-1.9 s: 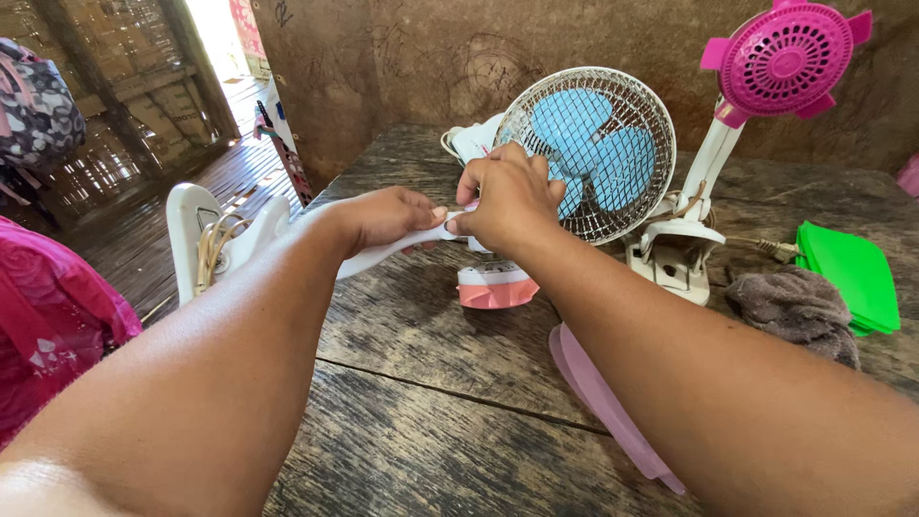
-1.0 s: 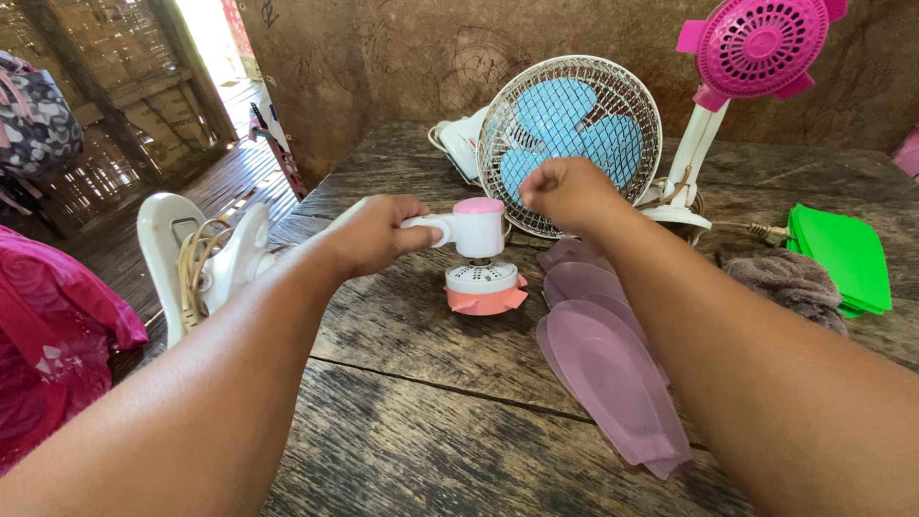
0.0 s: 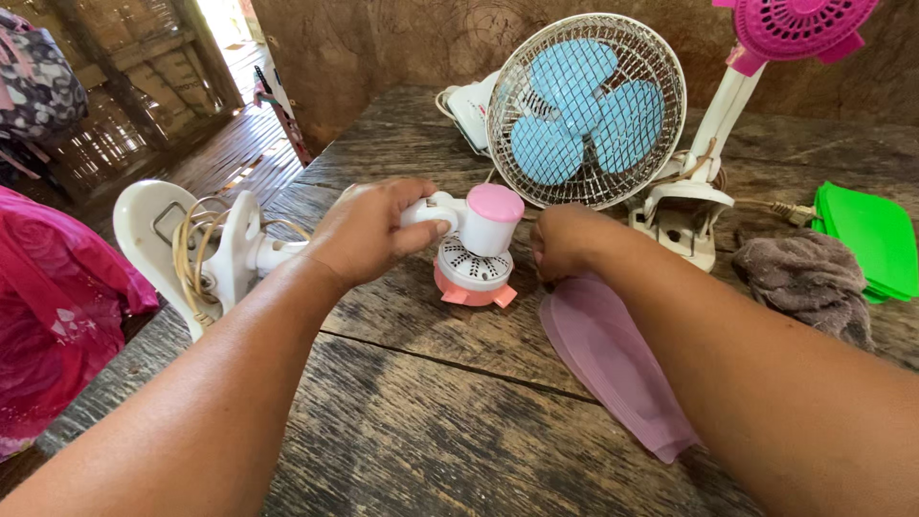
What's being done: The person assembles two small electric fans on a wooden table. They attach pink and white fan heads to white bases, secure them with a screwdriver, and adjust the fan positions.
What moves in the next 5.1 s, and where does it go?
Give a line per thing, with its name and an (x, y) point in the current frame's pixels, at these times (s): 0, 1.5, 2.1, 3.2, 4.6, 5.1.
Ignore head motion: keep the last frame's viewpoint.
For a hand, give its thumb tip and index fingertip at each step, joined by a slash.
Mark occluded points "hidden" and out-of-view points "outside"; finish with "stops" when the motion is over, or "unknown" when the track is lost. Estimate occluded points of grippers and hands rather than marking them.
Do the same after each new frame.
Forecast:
white clip fan with pink cap and coral hub: (435, 210) (428, 211) (458, 209) (436, 205) stops
left hand: (445, 231)/(434, 202) (449, 229)/(418, 192) (476, 235)/(474, 186) (444, 233)/(441, 191) stops
right hand: (546, 280)/(552, 269) (443, 190)/(439, 185) (488, 192)/(481, 189) (476, 199)/(467, 209) (477, 203)/(470, 210) (476, 209)/(469, 213)

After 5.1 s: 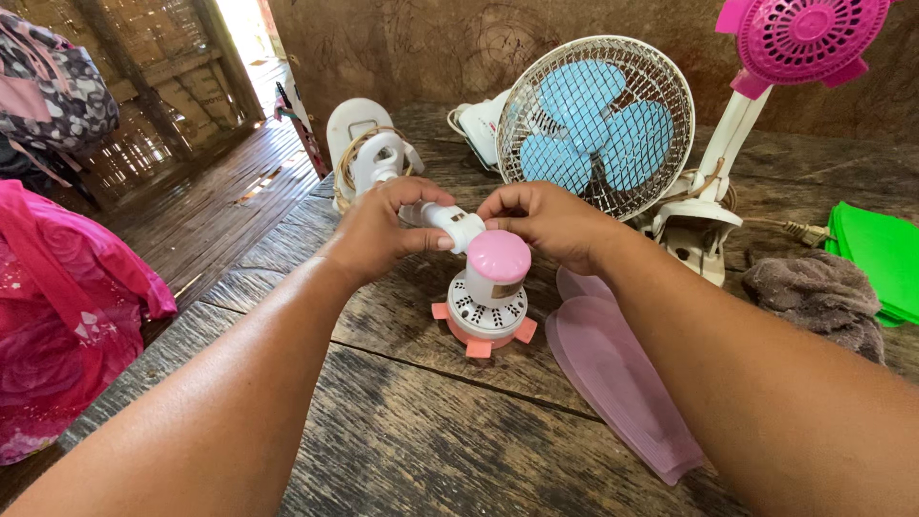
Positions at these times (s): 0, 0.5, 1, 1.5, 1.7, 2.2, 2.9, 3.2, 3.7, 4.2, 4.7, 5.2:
white clip fan with pink cap and coral hub: (445, 218) (443, 219) (440, 218) (439, 219) (442, 219) (442, 216) (428, 206) (432, 207) (407, 203) (400, 196) stops
screwdriver with dark blue handle: hidden hidden hidden hidden hidden hidden (800, 376) (800, 376) (800, 376) (791, 404) (784, 426) (769, 389)
left hand: (452, 247)/(449, 206) (447, 248)/(446, 208) (447, 250)/(444, 209) (445, 248)/(444, 207) (447, 249)/(444, 207) (445, 245)/(427, 236) (413, 218)/(422, 239) (431, 229)/(398, 239) (396, 220)/(354, 218) (393, 220)/(349, 219) (394, 225)/(347, 213) (389, 219)/(348, 214)
right hand: (487, 225)/(480, 228) (485, 226)/(480, 223) (482, 224)/(477, 226) (483, 224)/(477, 226) (477, 222)/(474, 231) (489, 217)/(476, 226) (468, 215)/(457, 221) (430, 243)/(419, 237) (432, 252)/(427, 241) (630, 283)/(627, 251) (752, 337)/(748, 297) (735, 278)/(772, 246)

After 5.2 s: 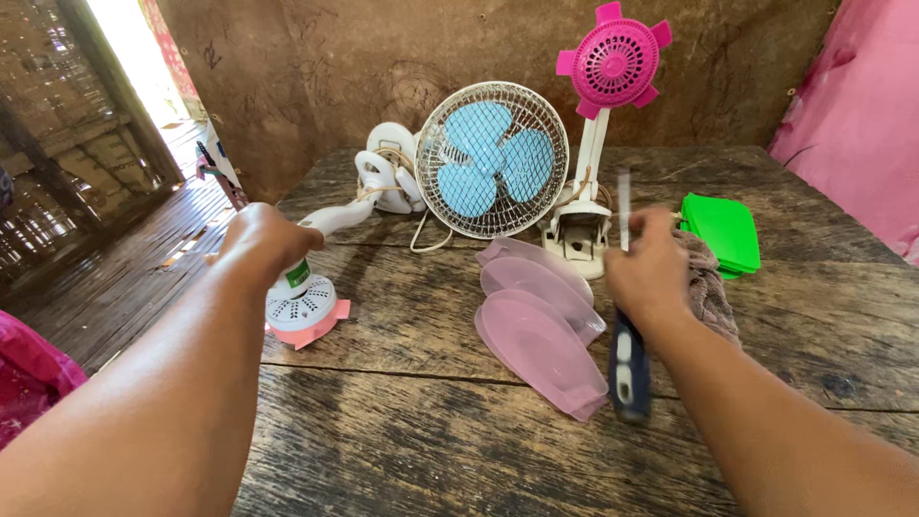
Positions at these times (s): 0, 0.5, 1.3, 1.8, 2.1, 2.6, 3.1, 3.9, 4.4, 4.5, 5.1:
white clip fan with pink cap and coral hub: (330, 218) (317, 237) (319, 222) (321, 224) stops
screwdriver with dark blue handle: (626, 319) (487, 331) (433, 314) (460, 258) stops
left hand: (325, 244)/(286, 245) (311, 254)/(263, 248) (297, 220)/(271, 237) (299, 228)/(280, 249) (299, 225)/(278, 245) stops
right hand: (612, 252)/(634, 224) (440, 291)/(423, 264) (451, 358)/(442, 309) (492, 278)/(471, 250) (493, 275)/(471, 241) (489, 277)/(468, 245) (488, 278)/(467, 247) (483, 268)/(469, 239) (485, 291)/(475, 255) (487, 282)/(476, 253) (482, 292)/(473, 255)

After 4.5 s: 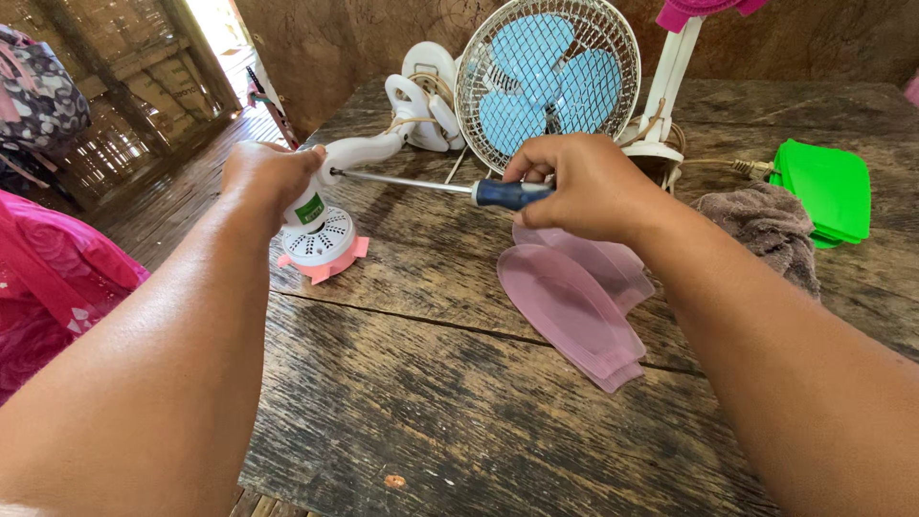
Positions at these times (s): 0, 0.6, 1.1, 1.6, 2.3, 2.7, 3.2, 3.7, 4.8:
left hand: (324, 152)/(308, 175) (325, 155)/(307, 169) (326, 154)/(305, 170) (325, 159)/(306, 173) (342, 170)/(309, 176) stops
right hand: (522, 227)/(512, 192) (515, 238)/(508, 195) (520, 229)/(505, 191) (514, 238)/(512, 207) (508, 208)/(500, 199) (520, 226)/(502, 196) (508, 244)/(496, 195) (517, 213)/(507, 198) (522, 212)/(517, 180)

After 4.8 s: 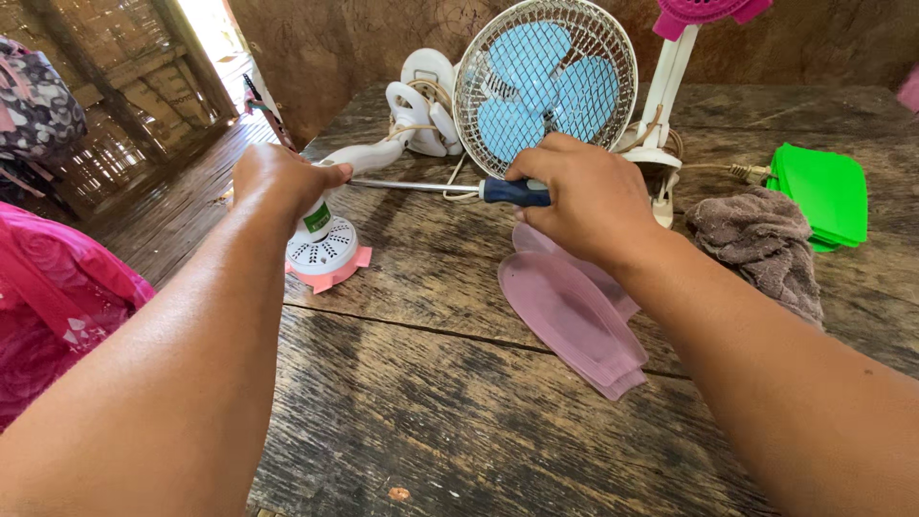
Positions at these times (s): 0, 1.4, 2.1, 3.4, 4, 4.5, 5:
right hand: (521, 216)/(516, 183) (495, 201)/(505, 184) (485, 210)/(504, 213) (492, 230)/(499, 196) (491, 225)/(498, 214) (484, 203)/(497, 186) (487, 226)/(499, 188)

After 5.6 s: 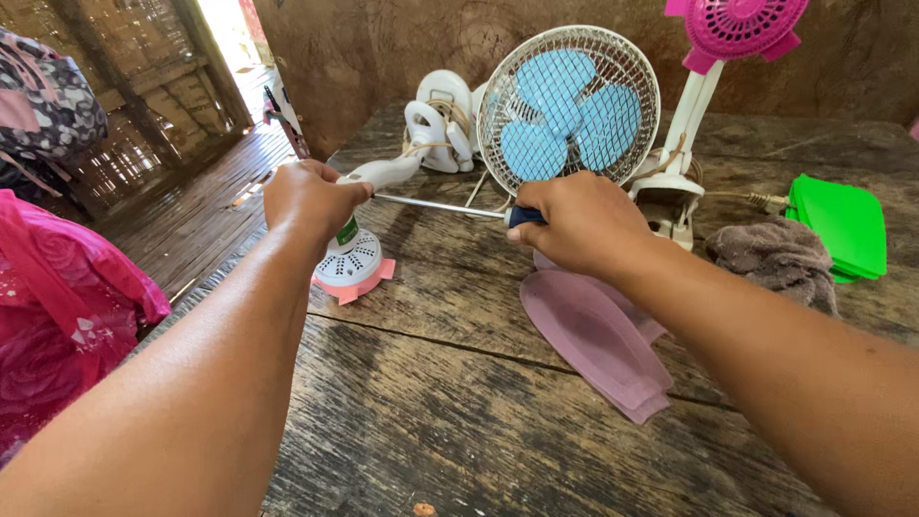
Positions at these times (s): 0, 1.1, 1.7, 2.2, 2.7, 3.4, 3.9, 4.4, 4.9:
white clip fan with pink cap and coral hub: (378, 174) (380, 175) (385, 179) (451, 182) (476, 176) (487, 180) (479, 182) (470, 175) (450, 171)
screwdriver with dark blue handle: (514, 217) (516, 217) (569, 231) hidden hidden hidden (565, 259) stops
left hand: (371, 192)/(338, 189) (334, 180)/(339, 179) (337, 182)/(338, 178) (446, 191)/(457, 190) (460, 205)/(468, 189) (477, 191)/(480, 170) (477, 203)/(466, 157) (468, 195)/(468, 164) (450, 188)/(433, 164)
right hand: (511, 239)/(527, 225) (508, 230)/(533, 232) (561, 244)/(568, 234) (505, 231)/(509, 183) (488, 226)/(498, 181) (547, 207)/(530, 179) (539, 213)/(512, 167) (527, 200)/(507, 165) (503, 169)/(486, 145)

